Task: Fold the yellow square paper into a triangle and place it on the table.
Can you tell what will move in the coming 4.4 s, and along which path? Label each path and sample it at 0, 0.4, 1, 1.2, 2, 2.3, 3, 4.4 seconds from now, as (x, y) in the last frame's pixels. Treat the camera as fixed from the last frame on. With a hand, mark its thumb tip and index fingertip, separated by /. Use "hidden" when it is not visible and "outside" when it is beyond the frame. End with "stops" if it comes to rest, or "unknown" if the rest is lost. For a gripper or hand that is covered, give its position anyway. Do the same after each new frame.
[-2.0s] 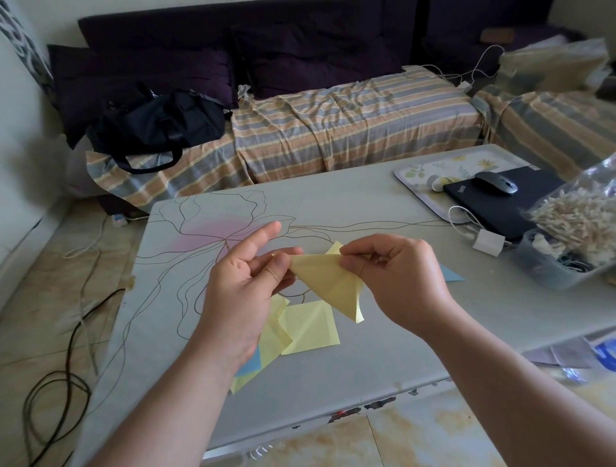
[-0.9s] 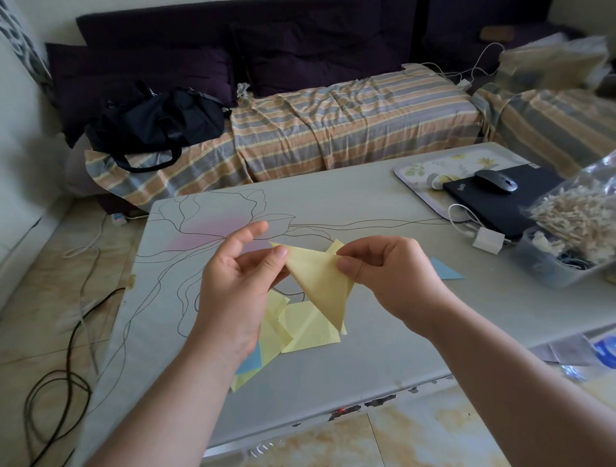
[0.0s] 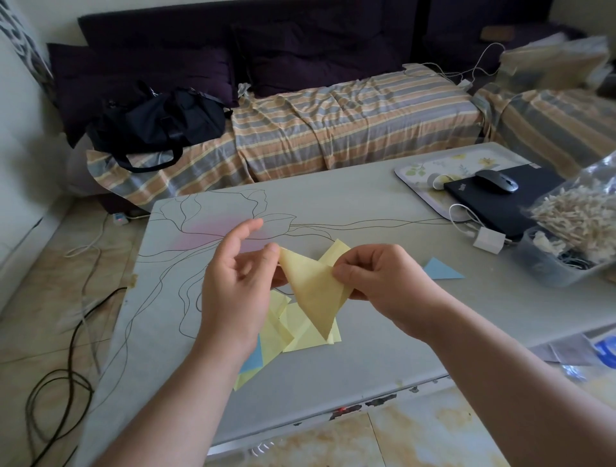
yellow square paper: (317, 284) (324, 274) (326, 275) (327, 274) (334, 273) (326, 282) (320, 288) (328, 272)
left hand: (274, 246)/(265, 225) (316, 268)/(321, 281) (324, 285)/(323, 284) (329, 294)/(327, 281) (342, 320)/(342, 303) (315, 278)/(315, 281) (288, 257)/(290, 264) (310, 270)/(316, 275)
right hand: (336, 271)/(334, 279) (341, 257)/(340, 270) (344, 255)/(342, 264) (344, 254)/(342, 263) (351, 252)/(348, 260) (340, 261)/(340, 270) (337, 268)/(336, 276) (346, 253)/(344, 260)

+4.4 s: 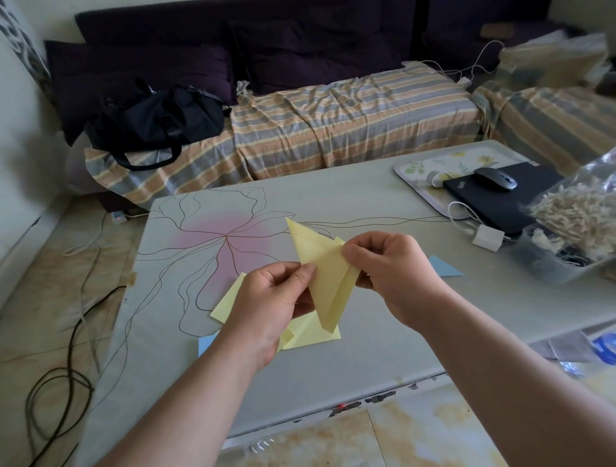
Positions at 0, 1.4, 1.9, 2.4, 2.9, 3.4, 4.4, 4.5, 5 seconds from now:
yellow square paper: (327, 270) (360, 295) (323, 298) (318, 285) (323, 265) (314, 256) (316, 272) (316, 272) (316, 265)
left hand: (310, 267)/(316, 272) (325, 282)/(324, 277) (312, 295)/(315, 295) (309, 278)/(308, 286) (290, 257)/(291, 269) (283, 256)/(283, 267) (303, 260)/(300, 266) (302, 261)/(299, 267) (290, 256)/(289, 263)
right hand: (346, 251)/(344, 257) (344, 284)/(346, 294) (325, 295)/(323, 287) (323, 280)/(320, 281) (345, 259)/(344, 261) (375, 242)/(373, 244) (327, 267)/(325, 269) (328, 267)/(328, 269) (342, 259)/(340, 262)

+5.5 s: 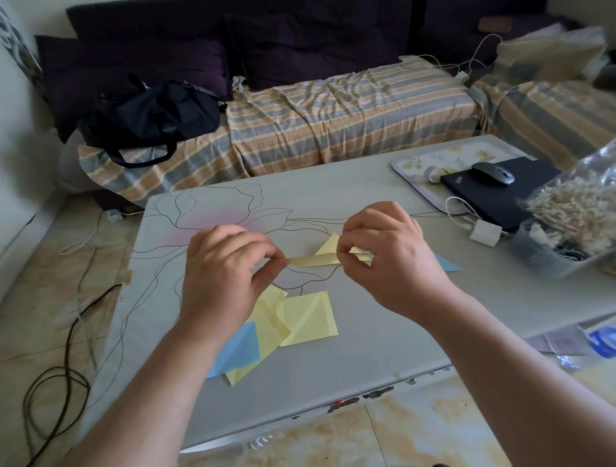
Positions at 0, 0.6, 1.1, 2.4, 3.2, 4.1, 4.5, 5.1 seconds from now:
yellow square paper: (317, 260) (314, 267) (306, 256) (328, 235) (326, 225) (325, 236) (324, 263) (313, 267)
left hand: (284, 252)/(274, 256) (292, 253)/(287, 260) (272, 245)/(268, 246) (312, 271)/(307, 242) (298, 259)/(295, 249) (274, 253)/(292, 252) (305, 262)/(305, 260) (302, 268)/(305, 265)
right hand: (344, 252)/(343, 255) (331, 259)/(333, 262) (353, 242)/(355, 247) (338, 246)/(365, 242) (319, 260)/(328, 257) (337, 252)/(342, 247) (336, 262)/(338, 257) (318, 265)/(319, 262)

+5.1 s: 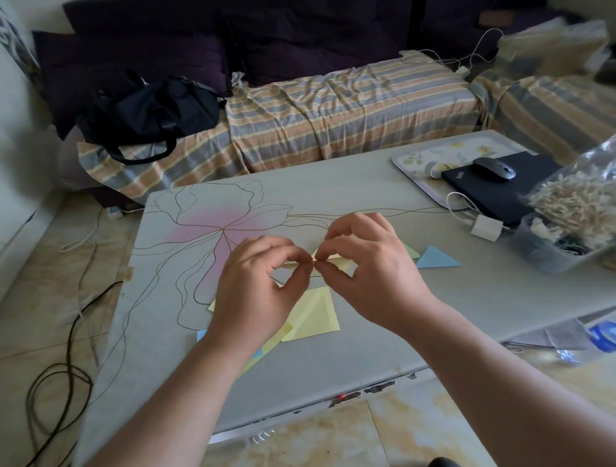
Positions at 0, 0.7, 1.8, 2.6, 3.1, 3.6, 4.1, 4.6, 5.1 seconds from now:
yellow square paper: (315, 262) (315, 262) (316, 263) (324, 252) (311, 242) (314, 237) (321, 242) (307, 235) (304, 223)
left hand: (304, 263)/(307, 260) (301, 257)/(303, 256) (306, 262)/(308, 260) (260, 227)/(280, 268) (295, 266)/(292, 248) (306, 274)/(306, 250) (301, 265)/(301, 244) (278, 245)/(276, 251) (271, 254)/(296, 249)
right hand: (320, 260)/(321, 257) (323, 257)/(323, 260) (319, 267)/(320, 260) (332, 250)/(340, 249) (312, 278)/(312, 254) (335, 244)/(335, 237) (338, 262)/(335, 220) (340, 266)/(329, 249) (324, 252)/(332, 247)

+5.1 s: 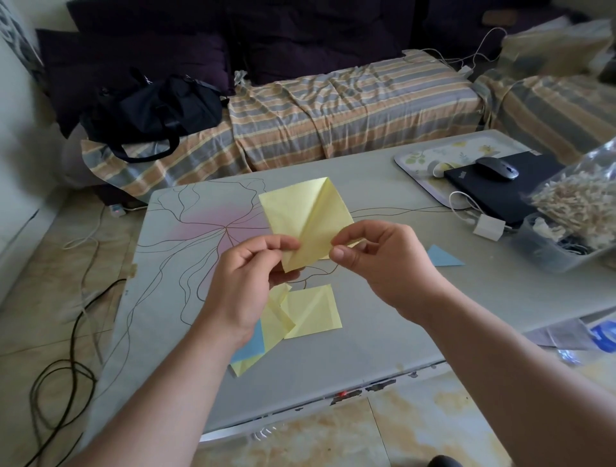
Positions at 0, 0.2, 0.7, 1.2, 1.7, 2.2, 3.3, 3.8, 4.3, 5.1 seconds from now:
yellow square paper: (308, 221) (314, 220) (320, 212) (310, 236) (311, 294) (318, 314) (314, 321) stops
left hand: (275, 251)/(300, 247) (279, 249)/(304, 249) (309, 260)/(309, 245) (272, 246)/(249, 228) (298, 267)/(281, 205) (314, 264)/(305, 233) (310, 265)/(312, 262) stops
right hand: (328, 250)/(335, 245) (327, 252)/(338, 248) (335, 247)/(349, 244) (331, 262)/(334, 263) (317, 267)/(317, 246) (319, 263)/(319, 261) (317, 267)/(318, 263) (317, 265)/(320, 267) stops

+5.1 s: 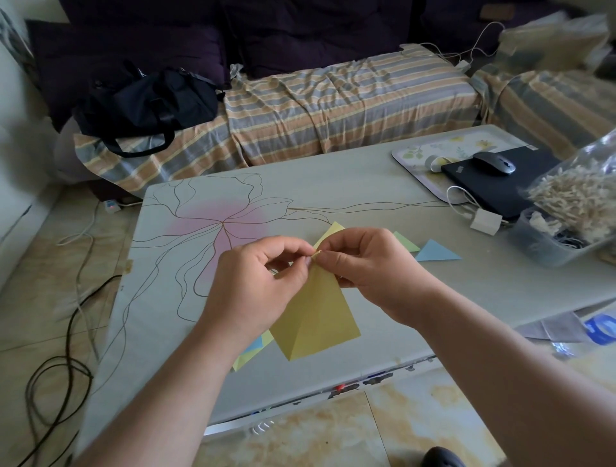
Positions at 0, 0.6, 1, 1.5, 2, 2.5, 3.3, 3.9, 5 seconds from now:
left hand: (305, 260)/(314, 255) (309, 261)/(315, 255) (310, 260)/(314, 255) (307, 258)/(314, 253) (309, 257)/(311, 256) (307, 257)/(305, 264) (310, 256)/(305, 257) (314, 256)/(295, 236) (313, 252)/(297, 232)

